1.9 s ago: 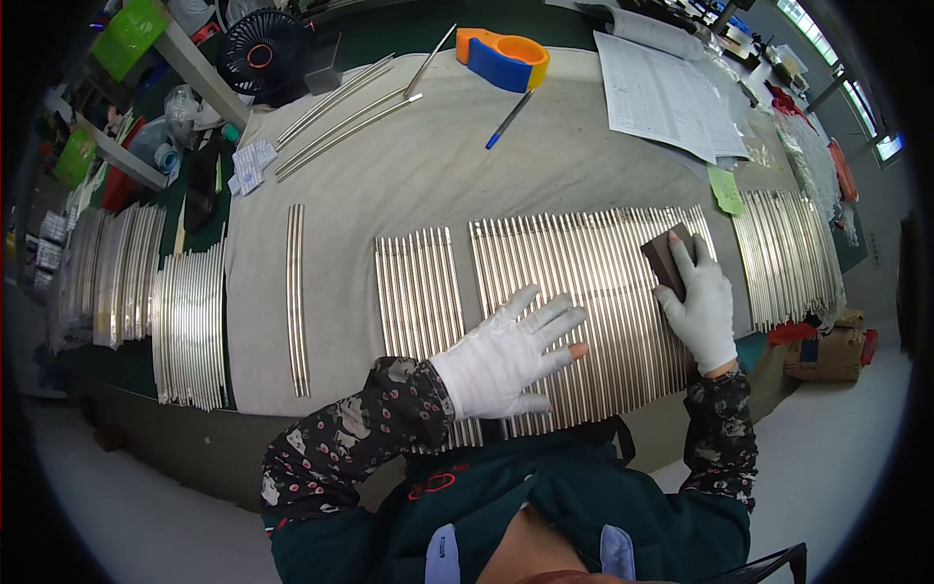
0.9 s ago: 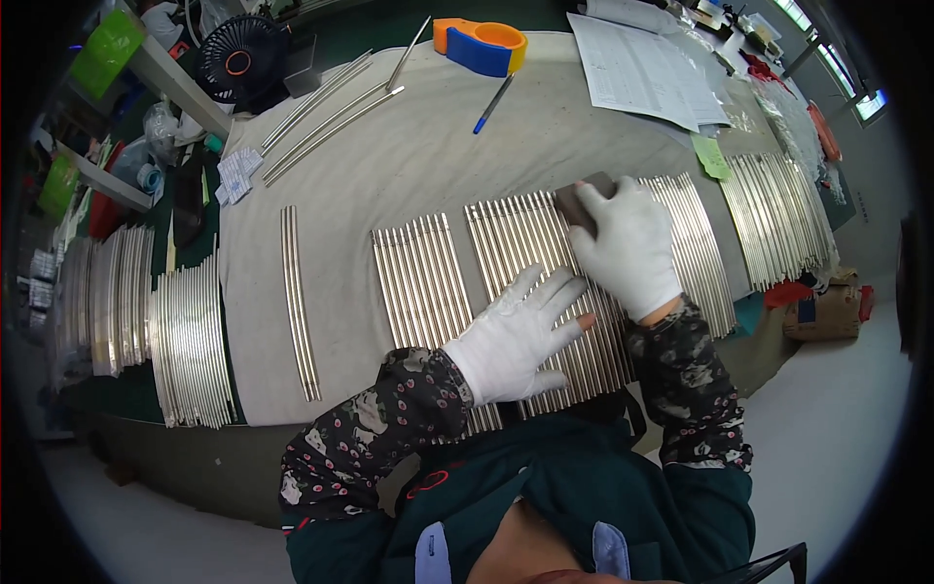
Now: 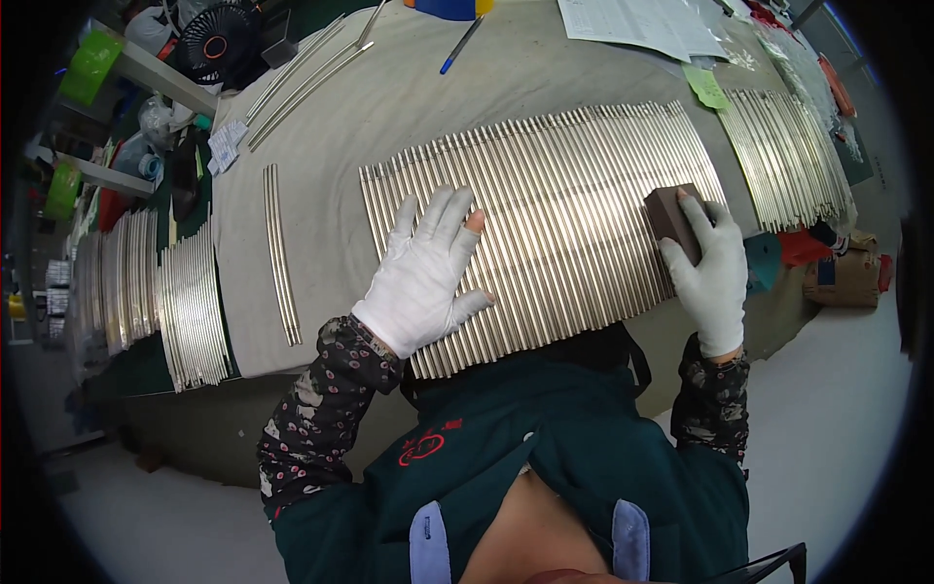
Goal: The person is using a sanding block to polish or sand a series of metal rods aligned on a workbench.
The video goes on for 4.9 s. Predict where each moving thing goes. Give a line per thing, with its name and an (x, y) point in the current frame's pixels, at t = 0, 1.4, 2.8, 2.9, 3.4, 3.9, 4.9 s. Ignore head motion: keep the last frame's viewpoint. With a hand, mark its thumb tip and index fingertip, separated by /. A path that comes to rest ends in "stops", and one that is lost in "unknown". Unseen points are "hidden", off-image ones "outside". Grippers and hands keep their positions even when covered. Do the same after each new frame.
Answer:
brown sanding block: (674, 222) (746, 254) (707, 292) (710, 289) (704, 291) (708, 284) (694, 301)
wide row of shiny metal rods: (537, 234) (567, 208) (604, 210) (598, 208) (596, 208) (605, 211) (608, 210)
left hand: (492, 299)/(481, 209) (560, 372)/(608, 324) (553, 353)/(598, 289) (541, 352)/(590, 289) (537, 348)/(583, 279) (550, 334)/(595, 263) (687, 212)/(703, 175)
right hand: (671, 244)/(690, 198) (730, 270)/(763, 237) (709, 293)/(707, 274) (710, 290)/(711, 271) (707, 290)/(706, 273) (708, 285)/(711, 267) (701, 307)/(695, 286)

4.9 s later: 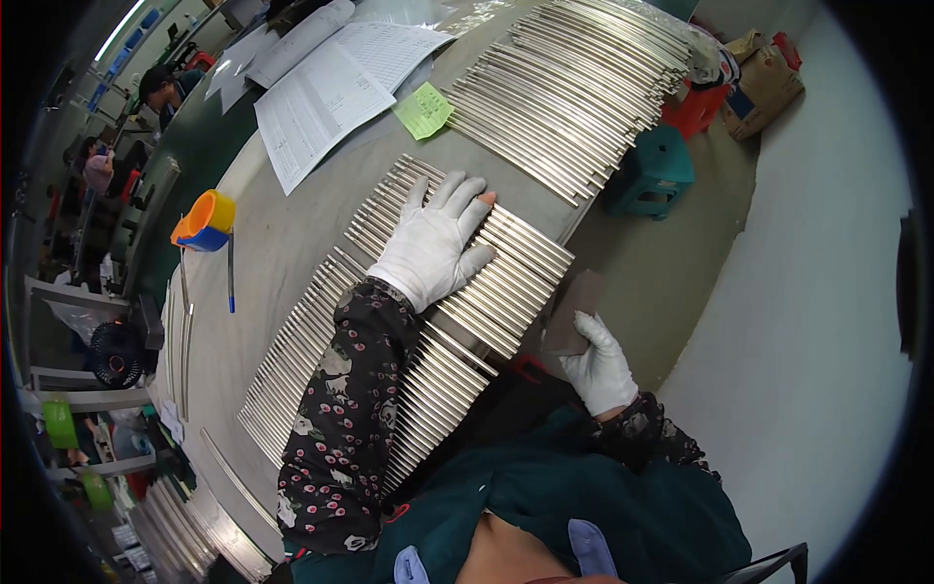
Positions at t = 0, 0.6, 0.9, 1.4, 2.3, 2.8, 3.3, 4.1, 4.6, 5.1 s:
brown sanding block: (574, 312) (570, 311) (571, 307) (612, 270) (564, 245) (599, 263) (634, 293) (602, 274) (591, 293) (599, 305)
left hand: (491, 253)/(486, 196) (485, 262)/(480, 203) (480, 270)/(475, 208) (483, 273)/(477, 209) (497, 286)/(479, 209) (499, 282)/(482, 205) (503, 275)/(485, 200) (498, 276)/(483, 202) (496, 270)/(484, 198) (496, 280)/(479, 202)
right hand: (579, 319)/(571, 292) (580, 314)/(567, 294) (583, 310)/(568, 294) (601, 307)/(617, 242) (579, 293)/(562, 243) (603, 306)/(589, 253) (639, 322)/(628, 271) (603, 312)/(589, 265) (596, 334)/(583, 287) (608, 345)/(593, 299)

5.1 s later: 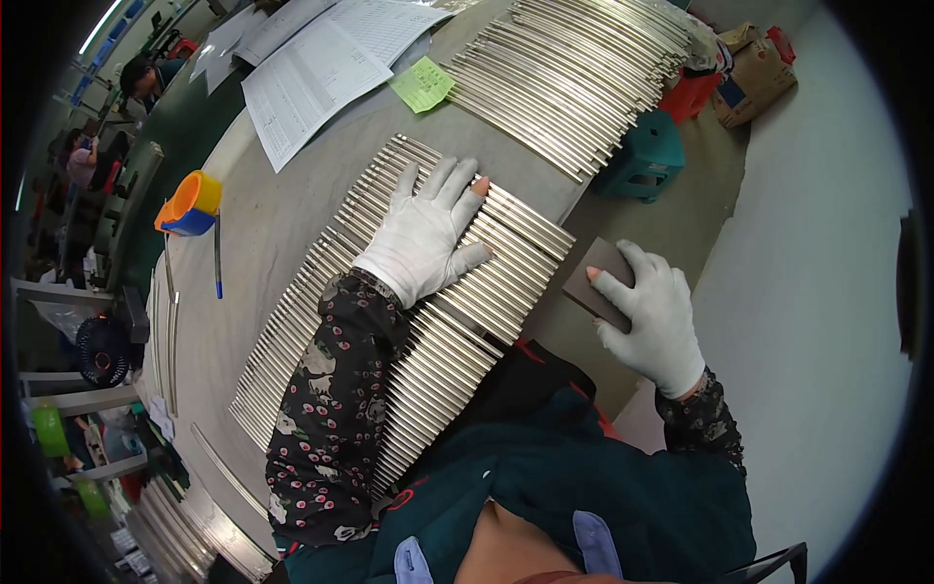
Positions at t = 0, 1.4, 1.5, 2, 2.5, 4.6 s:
brown sanding block: (601, 283) (605, 295) (602, 296) (559, 337) (551, 338) (581, 323)
wide row of shiny metal rods: (400, 308) (400, 326) (401, 325) (403, 324) (404, 324) (394, 327)
left hand: (496, 257)/(478, 178) (409, 315)/(396, 226) (405, 326)/(395, 243) unknown
right hand: (610, 324)/(596, 276) (604, 335)/(600, 284) (602, 336)/(597, 285) (569, 377)/(557, 330) (555, 378)/(544, 331) (586, 354)/(579, 307)

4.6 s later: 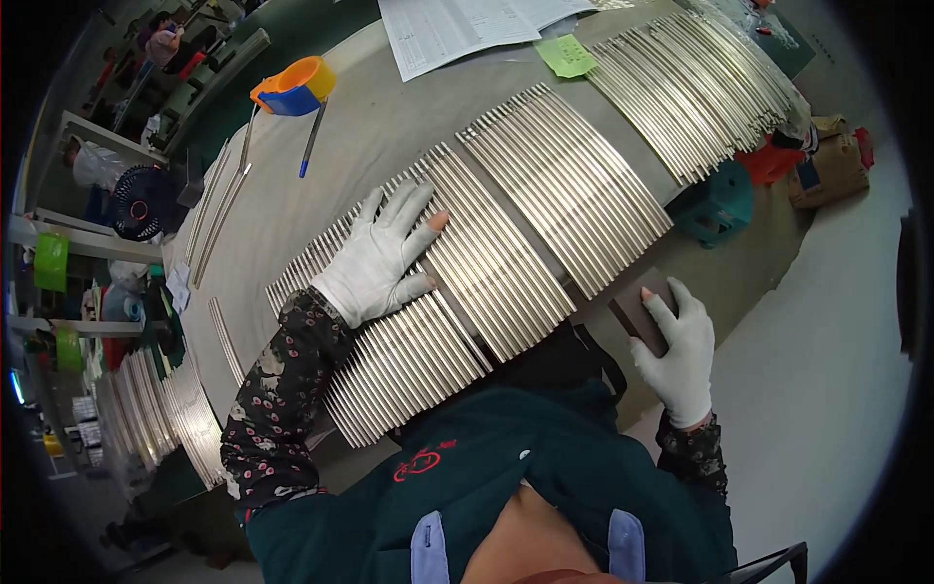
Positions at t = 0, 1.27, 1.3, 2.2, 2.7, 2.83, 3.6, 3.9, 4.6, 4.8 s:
brown sanding block: (645, 312) (667, 313) (669, 311) (674, 291) (653, 290) (658, 289) (632, 280) (621, 278) (593, 272) (593, 271)
wide row of shiny metal rods: (474, 258) (475, 265) (474, 265) (459, 270) (453, 274) (450, 275) (457, 271) (442, 275) (447, 272) (448, 271)
left hand: (438, 288)/(446, 212) (372, 307)/(366, 225) (371, 309)/(364, 231) (352, 287)/(333, 218) (384, 296)/(375, 220) (383, 288)/(371, 208) (347, 261)/(334, 204) (457, 422)/(450, 348) (461, 422)/(446, 361) (472, 425)/(465, 360)
right hand: (640, 344)/(649, 296) (655, 344)/(671, 294) (658, 342)/(674, 291) (669, 318)/(678, 264) (650, 320)/(655, 261) (653, 320)/(658, 261) (632, 317)/(631, 253) (622, 315)/(621, 248) (599, 309)/(592, 243) (602, 313)/(589, 245)

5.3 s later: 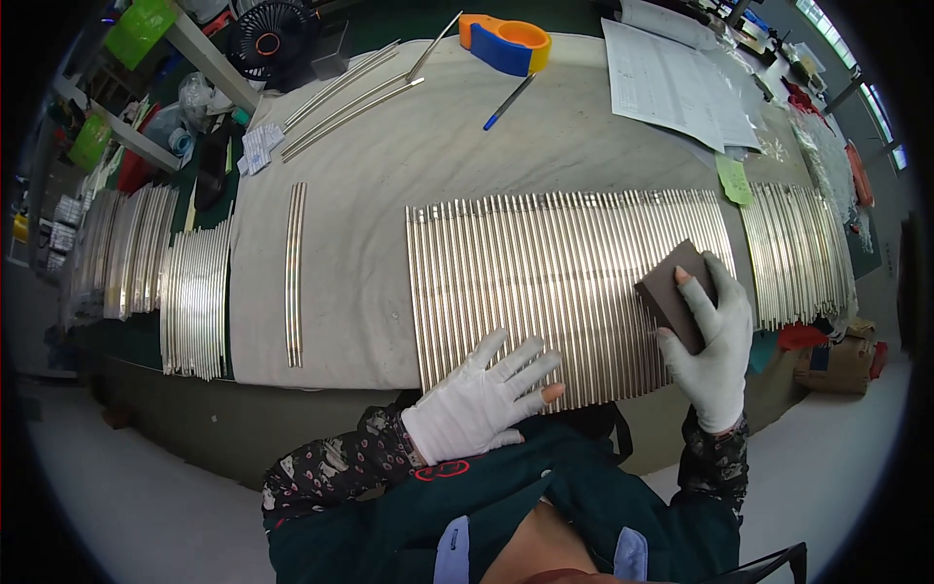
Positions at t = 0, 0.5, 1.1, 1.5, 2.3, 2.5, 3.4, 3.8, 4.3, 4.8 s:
brown sanding block: (676, 295) (558, 212) (564, 191) (627, 201) (528, 124) stops
left hand: (517, 446)/(550, 389) (524, 423)/(560, 362) (535, 424)/(568, 365) (540, 420)/(571, 363) (538, 423)/(571, 362) (535, 422)/(568, 360) (457, 409)/(475, 333) (429, 368)/(420, 279) (421, 360)/(407, 275) (417, 359)/(400, 275)
right hand: (670, 334)/(685, 272) (553, 249)/(562, 196) (548, 221)/(557, 180) (597, 223)/(613, 189) (522, 169)/(534, 108) (534, 250)/(540, 171) (580, 374)/(598, 286) (622, 348)/(656, 280) (699, 321)/(730, 278) (684, 341)/(711, 285)

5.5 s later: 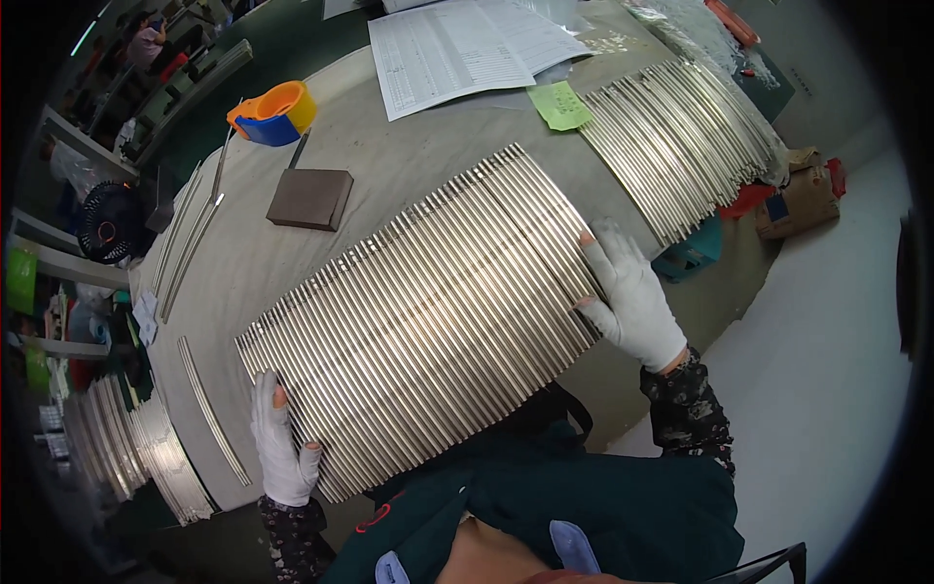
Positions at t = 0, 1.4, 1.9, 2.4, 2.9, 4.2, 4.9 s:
wide row of shiny metal rods: (425, 324) (440, 333) (427, 335) (429, 325) (427, 328) (425, 330) (422, 372)
left hand: (319, 444)/(276, 382) (326, 426)/(293, 368) (430, 364)/(427, 288) (459, 344)/(451, 268) (478, 467)/(507, 415) (326, 324)/(294, 283) (331, 465)/(303, 402)
right hand: (576, 302)/(590, 235) (636, 292)/(637, 269) (544, 264)/(539, 206) (562, 250)/(554, 197) (564, 250)/(560, 196) (358, 316)/(344, 248) (523, 346)/(531, 331)

